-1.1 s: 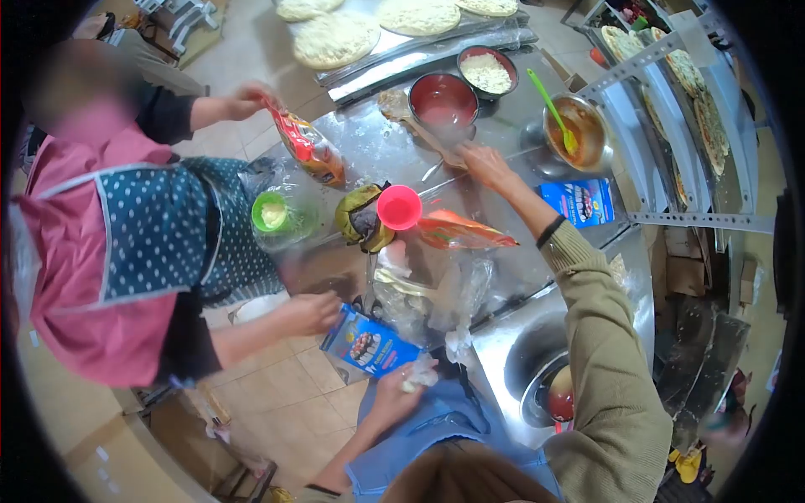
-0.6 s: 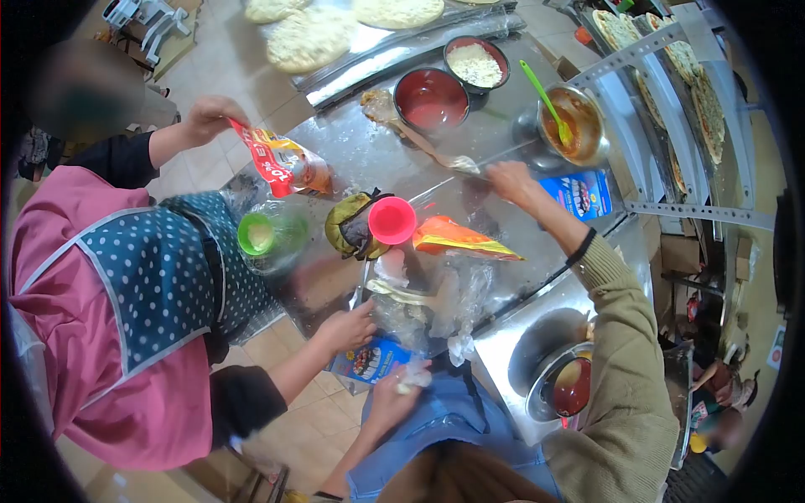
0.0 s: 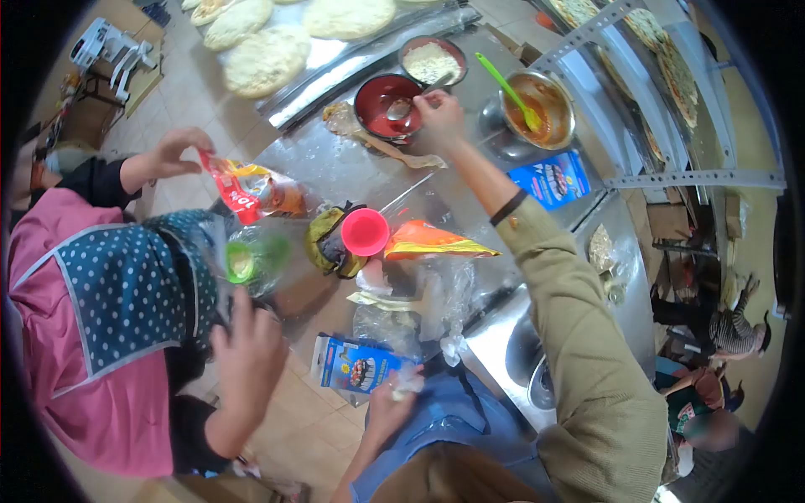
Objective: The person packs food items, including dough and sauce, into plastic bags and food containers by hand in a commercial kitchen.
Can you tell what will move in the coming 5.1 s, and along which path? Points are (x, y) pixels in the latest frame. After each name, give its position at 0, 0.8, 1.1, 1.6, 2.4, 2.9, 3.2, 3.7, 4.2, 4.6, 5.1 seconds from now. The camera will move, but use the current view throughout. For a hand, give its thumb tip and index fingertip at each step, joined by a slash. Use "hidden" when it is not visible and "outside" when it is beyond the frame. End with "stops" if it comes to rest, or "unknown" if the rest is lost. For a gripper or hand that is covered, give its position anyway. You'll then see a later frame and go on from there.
red bowl: (389, 107) (528, 173) (613, 339) (579, 364) (572, 384) stops
metal spoon: (413, 101) (528, 174) (622, 346) (587, 364) stops
small crumpled plastic wad: (406, 382) (447, 409) (484, 415) (466, 425) (353, 425) (336, 397) (338, 389) (338, 391) (336, 392) (338, 392) (329, 394)
clear piping bag with white cream: (387, 301) (387, 301) (387, 301) (387, 301) (387, 301) (388, 296) (390, 305) (398, 295) (380, 310) (385, 305) (337, 342)
left hand: (415, 386)/(417, 373) (460, 408)/(458, 395) (490, 424)/(492, 411) (475, 430)/(477, 419) (368, 424)/(365, 413) (353, 399)/(353, 386) (356, 392)/(355, 380) (355, 391)/(356, 380) (353, 392)/(353, 381) (356, 390)/(354, 378) (345, 392)/(346, 381)
right hand: (415, 100)/(423, 99) (571, 185)/(567, 164) (639, 344)/(640, 324) (602, 371)/(605, 354) (397, 338)/(396, 300) (405, 326)/(411, 296) (401, 325)/(409, 303) (407, 317)/(412, 303) (417, 320)/(422, 289) (442, 302)/(440, 278) (374, 311)/(350, 297)

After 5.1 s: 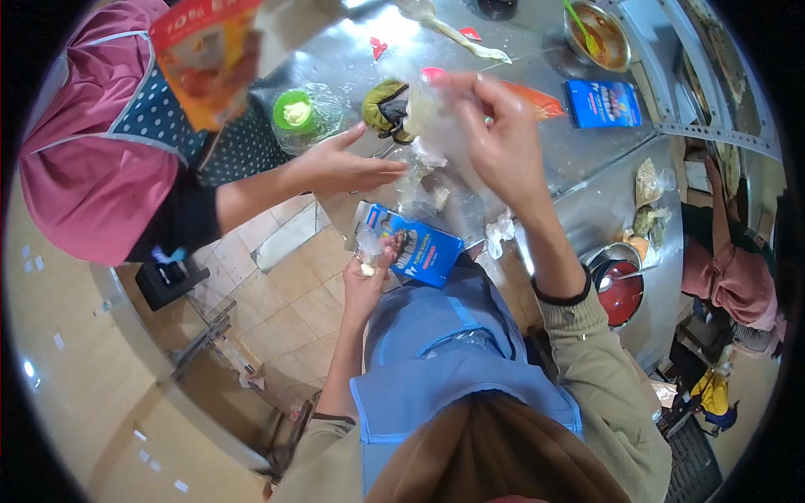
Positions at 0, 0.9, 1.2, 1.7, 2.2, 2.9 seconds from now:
small crumpled plastic wad: (370, 253) (359, 266) (361, 273) (354, 263) (364, 251) (369, 261)
clear piping bag with white cream: (428, 116) (366, 58) (358, 51) (352, 36) stops
red packet corner scrap: (377, 48) (377, 48) (386, 33) (401, 6) (469, 22) (492, 26)
left hand: (390, 249)/(390, 241) (375, 259)/(375, 252) (373, 263)/(374, 255) (370, 258)/(370, 251) (381, 244)/(380, 239) (386, 251)/(385, 243)
right hand: (464, 104)/(440, 89) (366, 35)/(368, 27) (371, 48)/(379, 35) (411, 16)/(412, 13) (467, 40)/(467, 27) (483, 33)/(486, 30)

